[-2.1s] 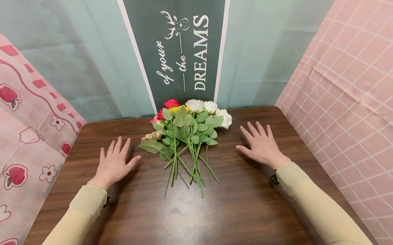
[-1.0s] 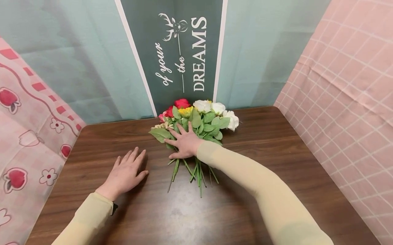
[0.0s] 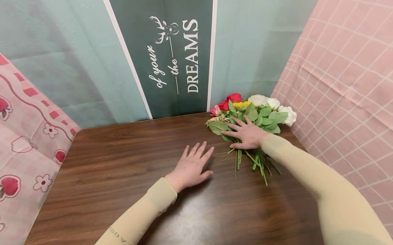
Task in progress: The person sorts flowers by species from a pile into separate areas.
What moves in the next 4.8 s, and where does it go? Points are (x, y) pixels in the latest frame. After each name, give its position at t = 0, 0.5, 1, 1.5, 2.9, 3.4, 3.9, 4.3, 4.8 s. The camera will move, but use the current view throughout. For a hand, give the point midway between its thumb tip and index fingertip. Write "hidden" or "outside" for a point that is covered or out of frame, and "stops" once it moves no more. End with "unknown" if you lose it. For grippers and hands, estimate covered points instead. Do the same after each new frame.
red rose: (236, 114) (243, 112) (243, 119) (244, 120) (214, 120) (210, 124) (207, 127) (147, 136) (94, 151)
red rose: (230, 118) (237, 115) (240, 124) stops
pink rose: (222, 120) (230, 118) (234, 126) stops
right hand: (231, 140) (238, 137) (256, 122) (252, 128) (217, 131) (213, 132) (209, 135) (197, 142) (162, 162)

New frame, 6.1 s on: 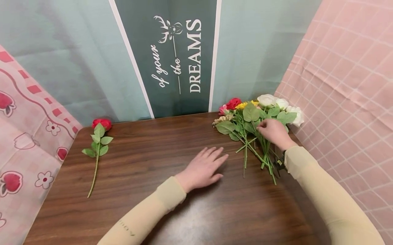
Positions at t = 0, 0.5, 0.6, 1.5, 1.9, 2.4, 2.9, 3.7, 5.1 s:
yellow sunflower: (253, 122) (254, 125) (254, 125) (222, 118) (204, 127) (200, 127) (190, 129) (138, 143) (138, 142)
left hand: (229, 166) (257, 167) (258, 168) (218, 158) (209, 160) (206, 158) (193, 156) (140, 162) (253, 171)
right hand: (263, 128) (262, 133) (262, 133) (224, 124) (206, 124) (203, 129) (197, 132) (177, 148) (252, 130)

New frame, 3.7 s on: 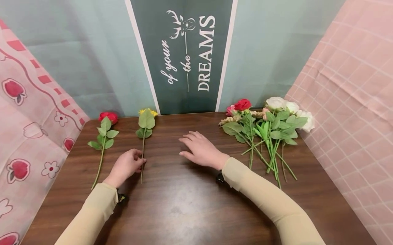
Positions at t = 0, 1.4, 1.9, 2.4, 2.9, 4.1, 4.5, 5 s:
red rose: (250, 129) (252, 130) (249, 125) (219, 127) (215, 128) (108, 135) (108, 142) (108, 144)
left hand: (145, 158) (260, 174) (235, 159) (222, 161) (218, 161) (106, 154) (100, 161) (103, 155)
right hand: (183, 147) (260, 133) (253, 125) (222, 130) (218, 130) (176, 146) (153, 158) (173, 149)

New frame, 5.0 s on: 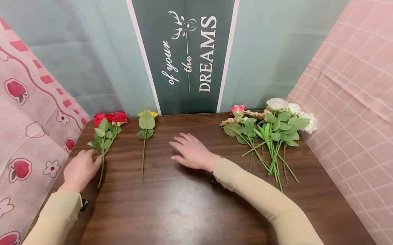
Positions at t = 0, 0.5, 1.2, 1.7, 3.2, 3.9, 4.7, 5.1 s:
white rose: (276, 129) (276, 129) (277, 131) (270, 130) (218, 121) (213, 126) (108, 129) (99, 137)
left hand: (103, 156) (171, 153) (258, 180) (257, 180) (216, 163) (213, 156) (109, 153) (93, 159)
right hand: (174, 150) (239, 133) (282, 146) (277, 142) (222, 128) (216, 132) (164, 153) (152, 164)

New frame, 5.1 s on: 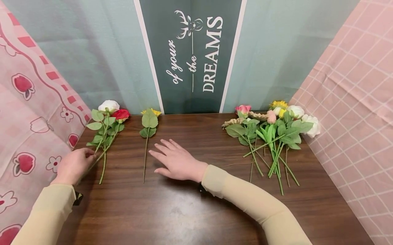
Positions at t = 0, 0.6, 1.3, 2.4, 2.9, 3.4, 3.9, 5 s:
pink rose: (249, 135) (249, 135) (249, 135) (248, 135) (247, 128) (216, 124) (218, 127) (194, 129)
left hand: (97, 156) (100, 153) (191, 160) (253, 181) (237, 163) (219, 155) (219, 159) (193, 150)
right hand: (155, 162) (171, 158) (249, 131) (259, 140) (250, 131) (219, 131) (222, 128) (210, 137)

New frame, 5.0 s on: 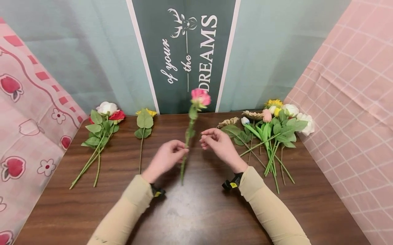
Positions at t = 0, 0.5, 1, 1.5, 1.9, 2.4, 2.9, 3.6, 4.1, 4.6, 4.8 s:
pink rose: (190, 130) (75, 132) (87, 144) stops
white rose: (290, 135) (290, 135) (290, 135) (290, 135) (290, 135) (290, 135) (291, 136) (275, 128) (215, 123) (209, 123) (208, 124)
left hand: (189, 151) (80, 147) (88, 159) (88, 152) (135, 136) (220, 163) unknown
right hand: (206, 137) (172, 154) (167, 164) (185, 156) (225, 137) (277, 138) (277, 139) (264, 128) (218, 127) (210, 131) (210, 132)

